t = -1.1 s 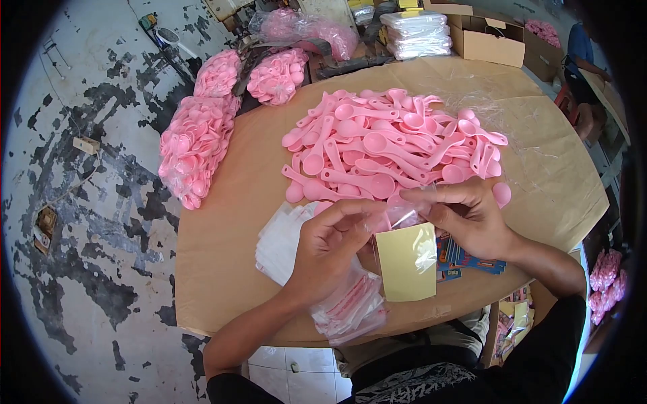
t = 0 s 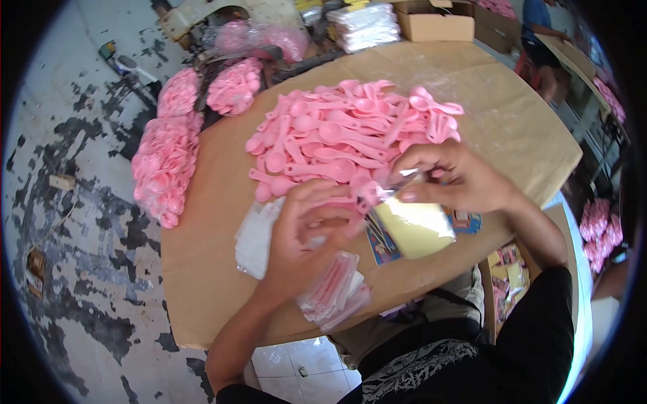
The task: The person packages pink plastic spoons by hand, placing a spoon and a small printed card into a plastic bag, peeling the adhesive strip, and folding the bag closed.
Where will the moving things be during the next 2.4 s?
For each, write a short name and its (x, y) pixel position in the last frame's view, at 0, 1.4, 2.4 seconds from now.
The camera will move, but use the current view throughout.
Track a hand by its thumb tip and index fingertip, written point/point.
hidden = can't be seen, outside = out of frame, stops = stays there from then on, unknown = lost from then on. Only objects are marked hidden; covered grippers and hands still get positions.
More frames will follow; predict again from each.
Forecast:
empty clear plastic bag: hidden (267, 255) (233, 181)
left hand: (350, 223)/(337, 191) (299, 309)/(293, 291) (280, 175)/(295, 167)
right hand: (407, 199)/(395, 183) (320, 204)/(316, 203) (409, 148)/(414, 148)

